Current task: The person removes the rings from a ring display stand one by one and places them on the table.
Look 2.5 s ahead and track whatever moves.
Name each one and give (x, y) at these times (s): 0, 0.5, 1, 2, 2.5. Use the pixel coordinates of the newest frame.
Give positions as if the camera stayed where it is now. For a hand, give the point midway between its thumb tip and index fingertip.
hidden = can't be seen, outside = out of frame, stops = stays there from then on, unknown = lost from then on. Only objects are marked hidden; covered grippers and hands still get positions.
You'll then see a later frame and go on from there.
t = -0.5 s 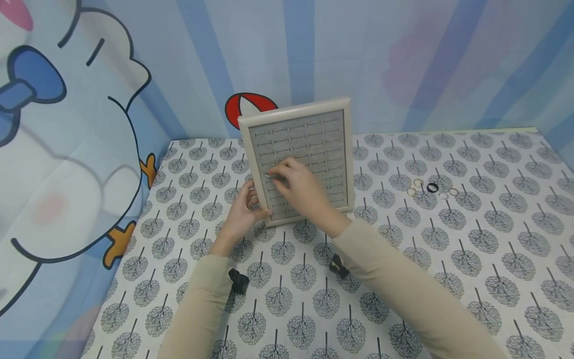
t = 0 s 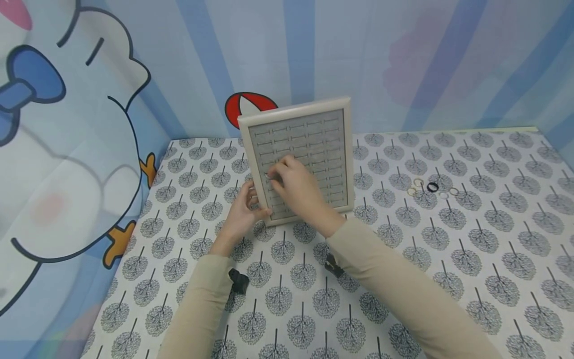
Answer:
thin silver ring: (271, 177) (281, 172) (356, 168) (440, 198) (441, 204)
right hand: (272, 178) (283, 173) (350, 163) (428, 196) (432, 200)

